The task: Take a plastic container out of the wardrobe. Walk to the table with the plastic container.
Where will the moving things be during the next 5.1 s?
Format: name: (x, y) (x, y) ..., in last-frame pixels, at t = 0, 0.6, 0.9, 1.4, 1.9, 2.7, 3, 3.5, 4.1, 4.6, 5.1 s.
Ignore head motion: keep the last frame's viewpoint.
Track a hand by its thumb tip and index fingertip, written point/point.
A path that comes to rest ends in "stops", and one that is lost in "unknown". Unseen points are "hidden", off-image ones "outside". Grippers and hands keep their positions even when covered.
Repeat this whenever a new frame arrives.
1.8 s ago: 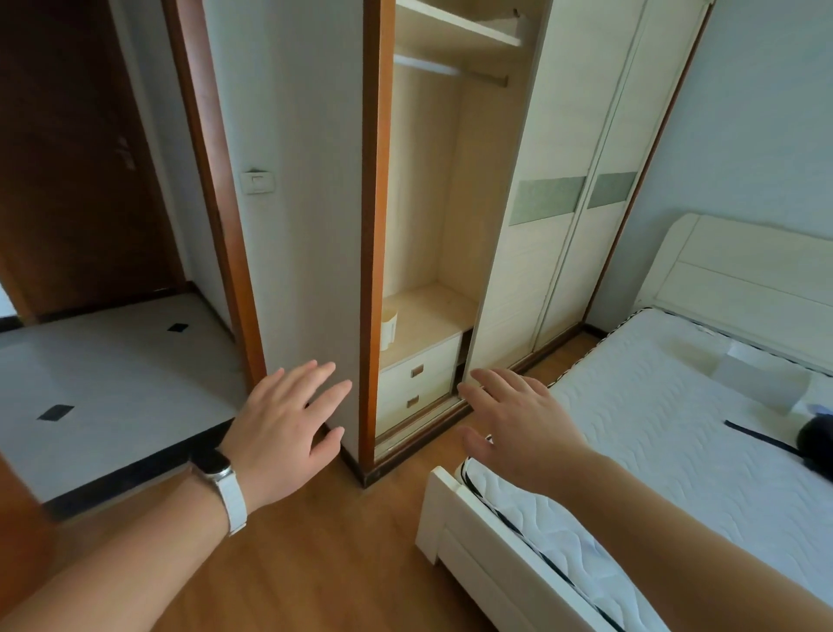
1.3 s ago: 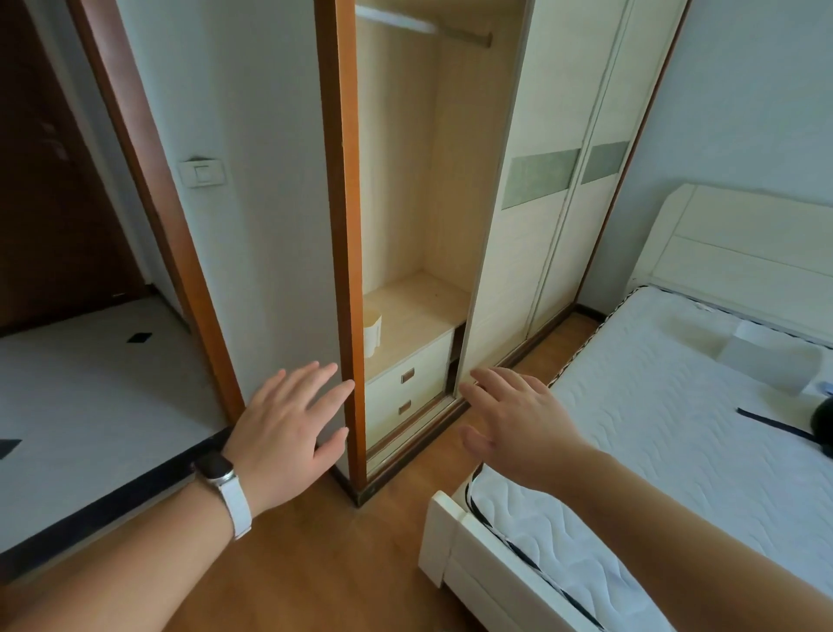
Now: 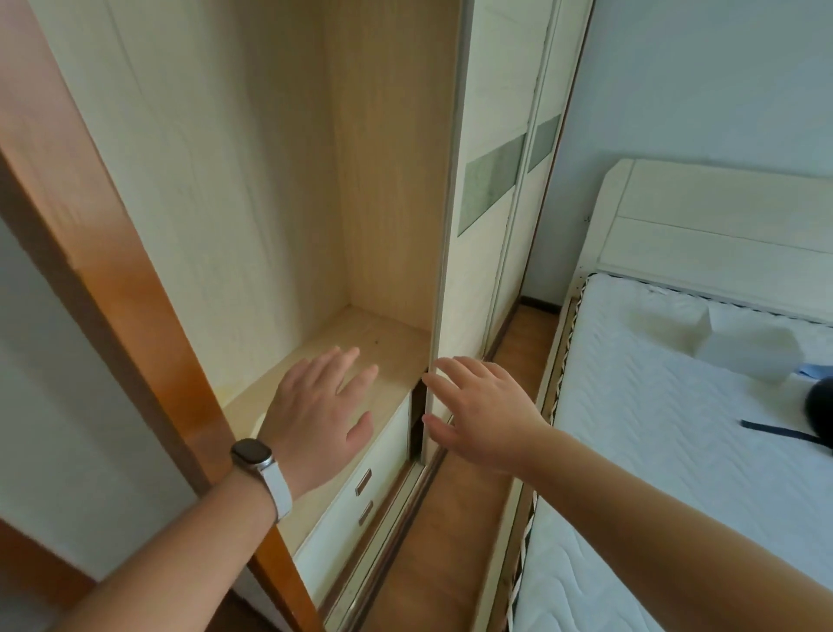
cream plastic container: (258, 427) (258, 427) (258, 427) (258, 427) (258, 427) (281, 445) (280, 445) (288, 415) (294, 360) (346, 409) (404, 552)
left hand: (362, 416)/(361, 382) (375, 372)/(371, 348) (369, 351)/(361, 337) (317, 374)/(300, 369) (310, 430)/(302, 440) (307, 443)/(311, 450) (296, 451)/(299, 452) (290, 429)/(290, 427) (290, 373)/(290, 369) (367, 423)/(367, 422) (453, 564)/(445, 561)
right hand: (426, 414)/(431, 382) (407, 361)/(412, 341) (390, 333)/(392, 324) (361, 327)/(348, 318) (325, 377)/(316, 373) (269, 419)/(257, 415) (282, 417)/(275, 413) (306, 390)/(298, 383) (319, 339)/(298, 327) (360, 366)/(335, 368) (405, 480)/(366, 510)

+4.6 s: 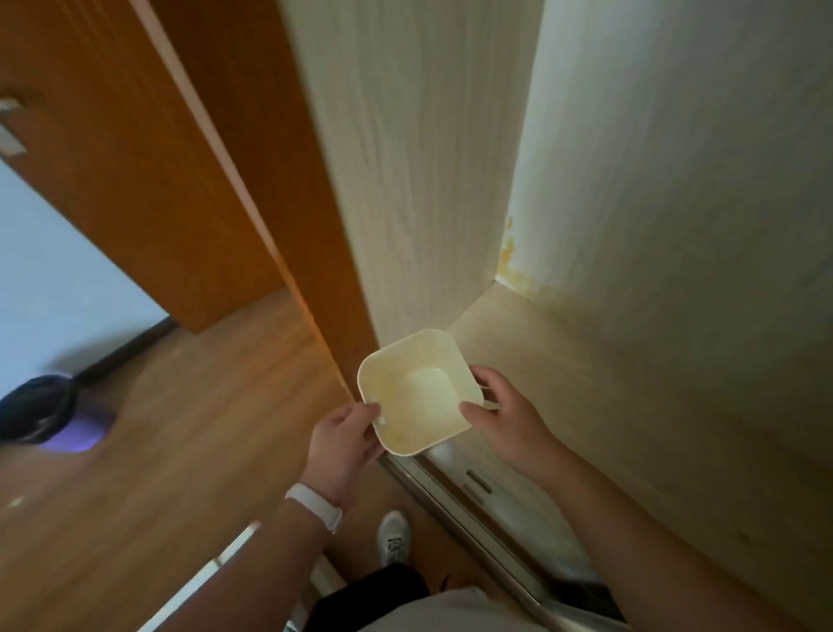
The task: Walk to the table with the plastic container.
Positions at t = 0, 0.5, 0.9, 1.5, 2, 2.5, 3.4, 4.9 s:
cream plastic container: (419, 392) (230, 436) (134, 409) outside outside outside outside outside
left hand: (374, 410)/(383, 413) (176, 478)/(190, 473) (83, 453)/(90, 443) outside outside outside outside outside
right hand: (463, 402)/(460, 366) (250, 430)/(257, 393) (143, 390)/(146, 363) outside outside outside outside outside

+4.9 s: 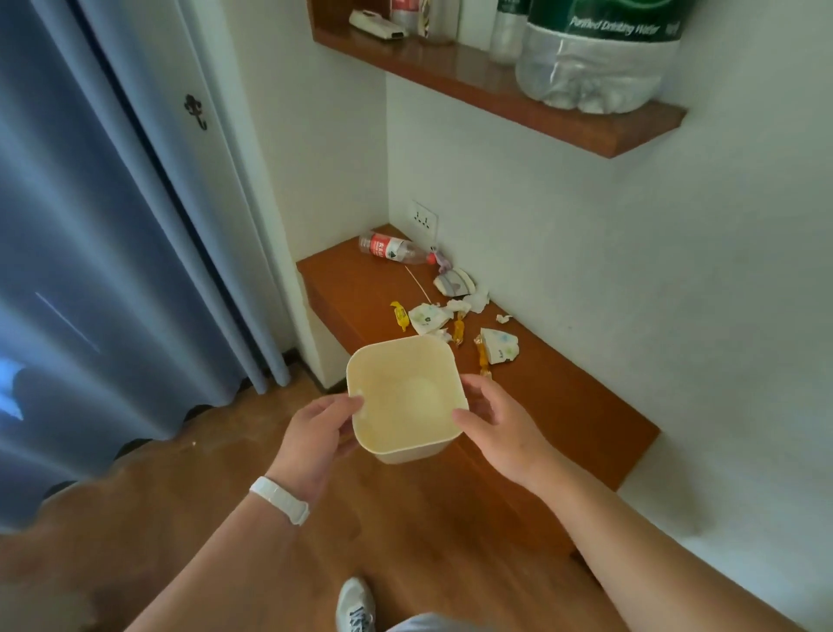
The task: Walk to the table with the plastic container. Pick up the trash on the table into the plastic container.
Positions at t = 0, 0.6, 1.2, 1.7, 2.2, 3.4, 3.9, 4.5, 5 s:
cream plastic container: (406, 396) (389, 310) (406, 274) (421, 268) (415, 265) (433, 261) (424, 257) (422, 258) (426, 253)
orange candy wrapper: (483, 356) (483, 356) (483, 356) (483, 356) (473, 351) (437, 282) (427, 273) (423, 274) (428, 268)
flattened printed paper cup: (500, 345) (500, 345) (500, 345) (500, 345) (500, 345) (500, 345) (497, 340) (484, 314) (448, 261)
left hand: (357, 399)/(370, 401) (353, 302)/(361, 307) (377, 269)/(380, 273) (395, 258)/(398, 262) (390, 255)/(393, 258) (410, 249)/(412, 254) (400, 246)/(403, 249) (397, 247)/(399, 252) (405, 244)/(407, 248)
right hand: (448, 404)/(453, 375) (422, 318)/(428, 302) (439, 287)/(439, 279) (478, 347)/(486, 347) (468, 352)/(477, 354) (461, 277)/(468, 274) (491, 338)/(521, 337) (491, 308)/(503, 301) (455, 248)/(467, 248)

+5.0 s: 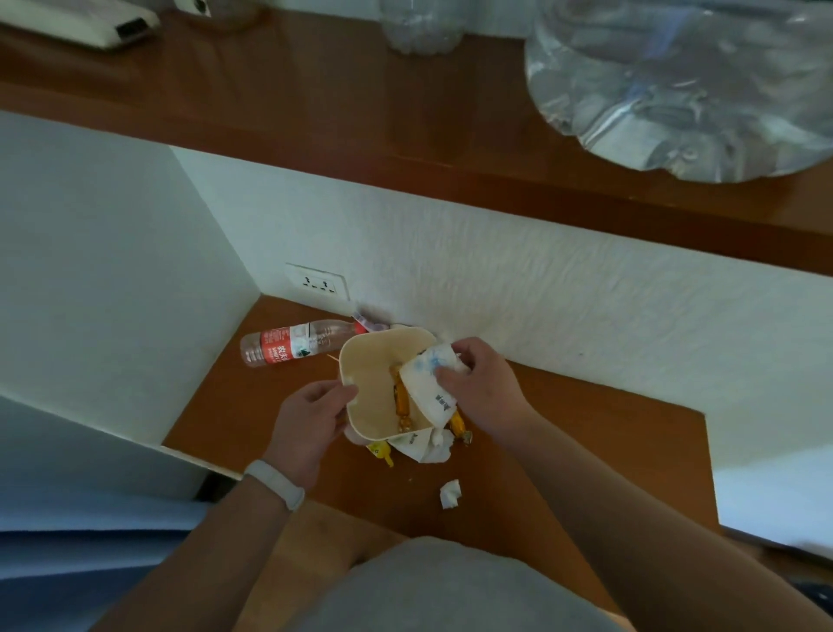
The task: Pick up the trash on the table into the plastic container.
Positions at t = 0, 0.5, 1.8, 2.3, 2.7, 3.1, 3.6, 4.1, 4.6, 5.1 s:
cream plastic container: (391, 383) (360, 384) (380, 381) (370, 376) (355, 378) (357, 387) (369, 394) (359, 400) (329, 415) (335, 411)
flattened printed paper cup: (431, 382) (360, 398) (376, 398) (364, 389) (346, 388) (349, 399) (363, 405) (348, 412) (319, 427) (324, 424)
orange candy wrapper: (458, 425) (458, 425) (419, 381) (388, 388) (375, 388) (378, 400) (392, 412) (377, 414) (350, 425) (355, 421)
small twisted tissue scrap: (490, 366) (490, 366) (490, 366) (490, 366) (490, 366) (470, 389) (404, 386) hidden hidden hidden
small crumpled tissue wad: (442, 438) (442, 438) (442, 438) (442, 438) (442, 438) (442, 438) (442, 438) (442, 438) (436, 435) (446, 417)
left hand: (352, 387)/(356, 388) (319, 391)/(324, 394) (341, 387)/(344, 389) (333, 381)/(336, 383) (312, 388)/(318, 386) (315, 396)/(319, 396) (335, 398)/(340, 399) (315, 406)/(320, 407) (285, 425)/(290, 427) (291, 421)/(298, 421)
right hand: (437, 365)/(446, 347) (450, 397)/(457, 397) (431, 391)/(426, 372) (460, 378)/(458, 374) (489, 387)/(483, 359) (468, 393)/(468, 389) (405, 390)/(399, 371) (443, 422)/(442, 404) (434, 441)/(439, 415) (442, 419)/(441, 413)

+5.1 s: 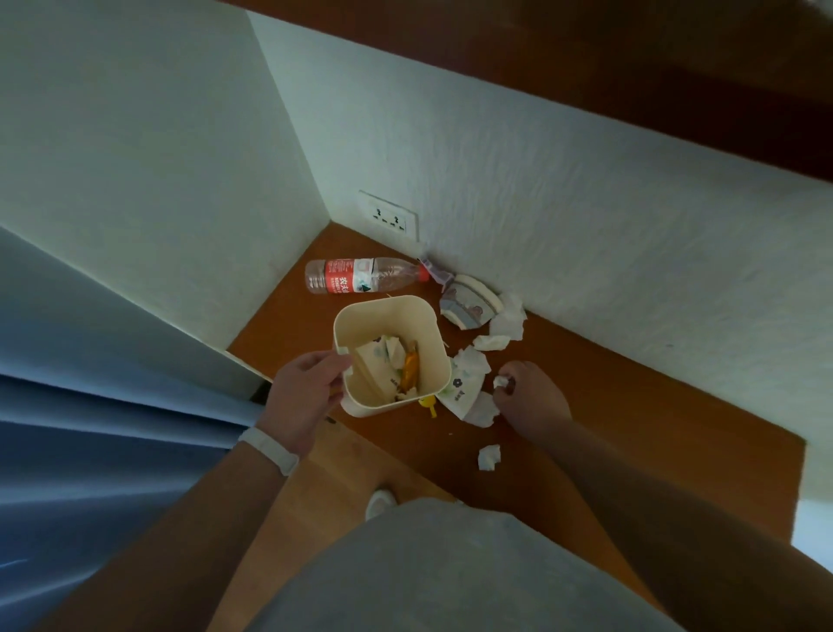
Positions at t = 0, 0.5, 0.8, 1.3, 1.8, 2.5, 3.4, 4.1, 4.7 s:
cream plastic container: (392, 354) (429, 347) (428, 345) (401, 349) (402, 346) (421, 331) (371, 357) (380, 358) (414, 342)
flattened printed paper cup: (379, 365) (421, 358) (416, 352) (390, 360) (391, 356) (411, 341) (354, 368) (363, 366) (397, 347)
orange candy wrapper: (410, 369) (450, 363) (447, 358) (423, 361) (424, 354) hidden (393, 357) (403, 359) (436, 345)
small crumpled tissue wad: (501, 382) (467, 359) (436, 375) (415, 383) (417, 376) (435, 363) hidden hidden hidden
thin white tissue piece: (482, 412) (482, 412) (482, 412) (500, 415) (517, 392) (460, 343) (386, 382) (393, 384) (422, 368)
flattened paper cup with flower logo: (465, 382) (465, 382) (465, 382) (465, 382) (465, 382) (465, 382) (479, 379) (490, 376) (512, 327)
left hand: (347, 356)/(354, 357) (390, 345)/(396, 347) (385, 342)/(389, 343) (357, 349)/(361, 349) (358, 347)/(363, 348) (382, 330)/(387, 333) (328, 364)/(331, 365) (338, 364)/(340, 364) (371, 342)/(374, 343)
right hand: (497, 384)/(497, 377) (462, 364)/(462, 345) (490, 369)/(495, 346) (497, 422)/(505, 399) (524, 389)/(523, 394) (471, 346)/(471, 330) (480, 404)/(484, 380) (485, 401)/(482, 379) (520, 339)/(523, 326)

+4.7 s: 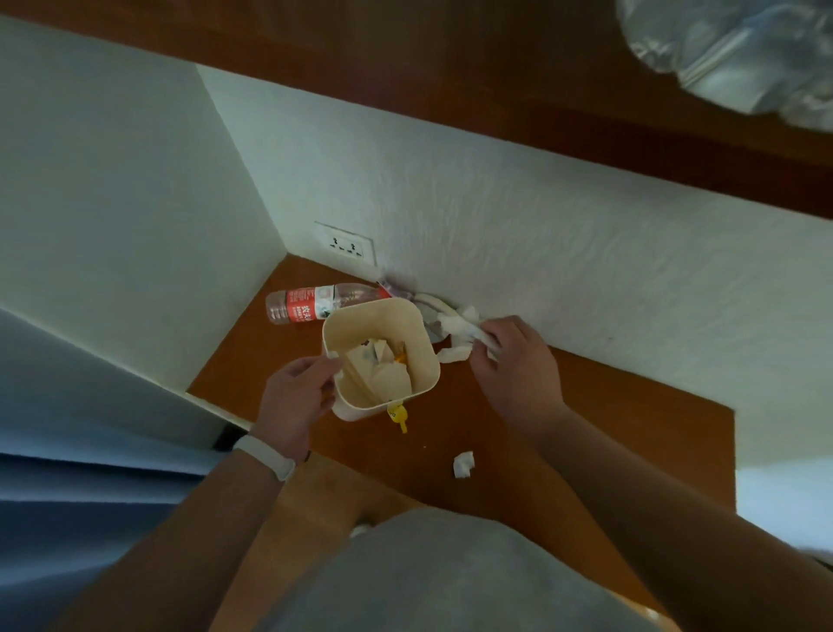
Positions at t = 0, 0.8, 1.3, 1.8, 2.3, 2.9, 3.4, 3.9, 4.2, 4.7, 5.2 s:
cream plastic container: (380, 357) (380, 352) (381, 364) (391, 378) (384, 383) (363, 377) (308, 385) (286, 402) (295, 390) (353, 355) (348, 354)
flattened paper cup with flower logo: (469, 331) (392, 365) (374, 382) (384, 398) (377, 403) (359, 399) (303, 407) (279, 426) (289, 413) (342, 374) (335, 376)
folded white paper scrap: (463, 464) (463, 464) (463, 464) (459, 469) (462, 438) (412, 395) (333, 395) (311, 409) (320, 397) (374, 368) (376, 373)
yellow candy wrapper: (398, 416) (398, 416) (398, 416) (398, 416) (398, 416) (398, 416) (398, 416) (384, 406) (399, 390) (393, 345) (360, 357)
left hand: (339, 360)/(342, 362) (340, 357)/(343, 358) (337, 366)/(343, 368) (349, 379)/(351, 381) (342, 384)/(344, 385) (325, 384)/(329, 383) (267, 402)/(272, 404) (243, 427)/(247, 426) (253, 411)/(259, 410) (314, 362)/(317, 363) (311, 362)/(314, 363)
right hand: (477, 342)/(479, 330) (435, 340)/(442, 325) (463, 486)/(452, 452) (455, 486)/(452, 445) (458, 447)/(454, 426) (404, 406)/(403, 377) (403, 413)/(404, 393) (395, 412)/(396, 402) (412, 396)/(414, 393) (413, 349)/(413, 351) (393, 354)/(391, 349)

